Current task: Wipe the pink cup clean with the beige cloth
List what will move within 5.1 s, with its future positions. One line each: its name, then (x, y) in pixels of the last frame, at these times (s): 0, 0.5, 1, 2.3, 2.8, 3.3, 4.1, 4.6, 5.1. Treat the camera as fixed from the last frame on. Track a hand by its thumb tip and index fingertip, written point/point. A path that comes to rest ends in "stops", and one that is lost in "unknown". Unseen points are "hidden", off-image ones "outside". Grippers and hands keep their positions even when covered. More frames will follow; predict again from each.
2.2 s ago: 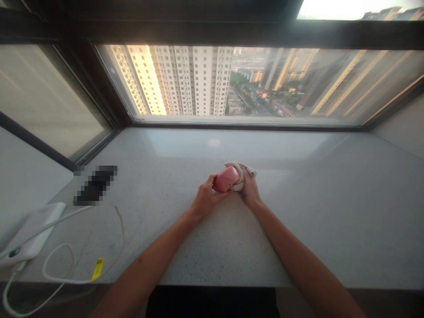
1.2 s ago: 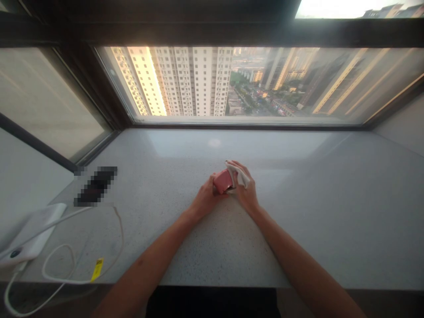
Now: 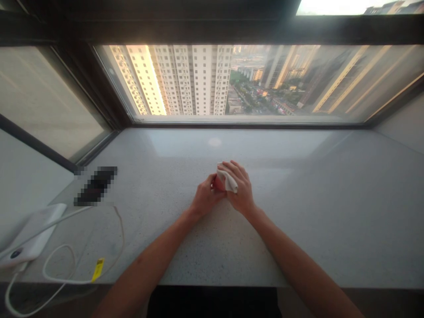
pink cup: (221, 182) (220, 173) (225, 174) (216, 173) (218, 178) stops
beige cloth: (229, 180) (235, 176) (243, 177) (231, 185) (236, 188) (263, 180) (218, 222) stops
left hand: (227, 191)/(222, 180) (218, 178)/(215, 172) (220, 179)/(219, 174) (212, 173)/(208, 162) (219, 190)/(213, 169) (221, 189)/(213, 169) (201, 173)/(200, 165) (201, 177)/(198, 168) (202, 178)/(200, 167)
right hand: (225, 181)/(218, 168) (239, 170)/(229, 167) (243, 169)/(235, 161) (219, 185)/(228, 163) (224, 188)/(225, 172) (250, 183)/(255, 168) (244, 172)/(241, 163) (242, 176)/(243, 167) (242, 176)/(243, 167)

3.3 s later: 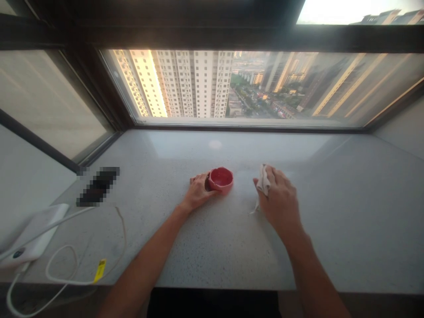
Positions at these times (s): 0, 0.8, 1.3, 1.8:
beige cloth: (263, 183) (219, 225) stops
left hand: (222, 192)/(214, 171) (202, 176)/(201, 167) (202, 180)/(199, 170) (203, 180)/(201, 170)
right hand: (250, 186)/(256, 171) (244, 175)/(242, 166) (242, 179)/(243, 169) (242, 179)/(243, 170)

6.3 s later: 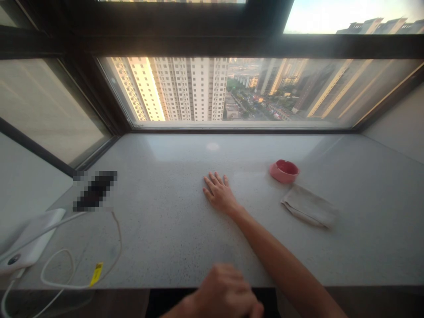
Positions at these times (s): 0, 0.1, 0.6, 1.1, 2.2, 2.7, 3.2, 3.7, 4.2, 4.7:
pink cup: (284, 172) (284, 172) (284, 172) (284, 172) (158, 172) stops
beige cloth: (309, 208) (309, 208) (309, 208) (309, 208) (309, 208) (310, 208) (148, 216) (138, 220) stops
right hand: (205, 189)/(205, 177) (209, 186)/(208, 176) (228, 179)/(229, 169) (230, 178)/(229, 169) (144, 175)/(151, 162) (300, 200)/(305, 192) (127, 224)/(138, 202) (241, 174)/(243, 165) (241, 176)/(242, 168) (240, 176)/(242, 168)

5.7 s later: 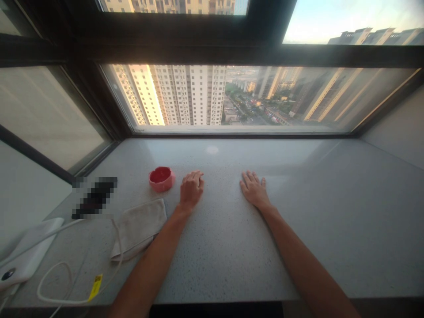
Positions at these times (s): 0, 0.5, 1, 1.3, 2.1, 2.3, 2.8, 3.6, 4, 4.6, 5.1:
pink cup: (161, 179) (174, 176) (219, 183) stops
beige cloth: (138, 229) (138, 229) (138, 229) (151, 229) (227, 233) (227, 233) (227, 233) (227, 233) (227, 233) (227, 233) (221, 266)
left hand: (200, 178)/(203, 173) (182, 172)/(172, 166) (199, 181)/(194, 169) (165, 214)/(156, 202) (190, 176)/(185, 166) (191, 178)/(188, 170) stops

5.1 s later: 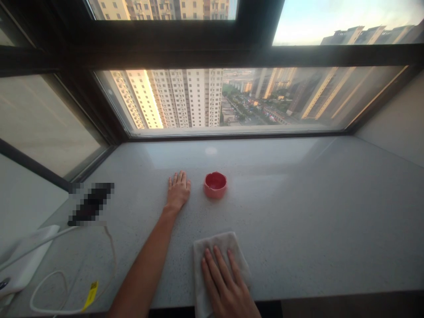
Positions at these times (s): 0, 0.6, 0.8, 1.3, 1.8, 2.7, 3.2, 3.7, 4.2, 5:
pink cup: (215, 185) (215, 185) hidden hidden hidden (216, 183) (216, 183) (215, 188) (215, 192) (216, 195)
beige cloth: (219, 268) (255, 179) (218, 182) (217, 182) (217, 181) (215, 186) (218, 188) (227, 185) (231, 187) (232, 184)
left hand: (188, 181)/(185, 173) (188, 181)/(186, 173) (188, 181)/(186, 173) (189, 182)/(186, 173) (189, 181)/(186, 173) (189, 181)/(185, 173) (194, 182)/(196, 174) (220, 206)/(209, 173) (221, 208)/(215, 179) (221, 209)/(217, 181)
right hand: (202, 288)/(201, 254) (249, 182)/(252, 168) (214, 190)/(211, 169) (214, 193)/(209, 177) (214, 192)/(209, 180) (215, 193)/(211, 193) (216, 190)/(216, 194) (220, 181)/(217, 185) (225, 180)/(222, 184) (226, 181)/(226, 187)

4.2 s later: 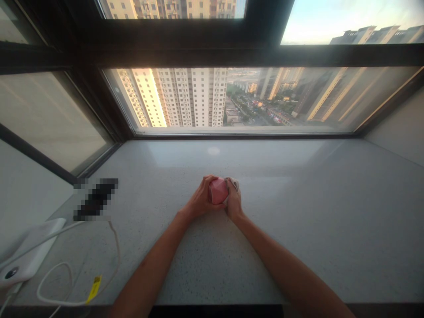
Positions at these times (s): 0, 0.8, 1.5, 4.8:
left hand: (224, 208)/(218, 178) (224, 209)/(220, 181) (226, 210)/(221, 181) (234, 217)/(234, 187)

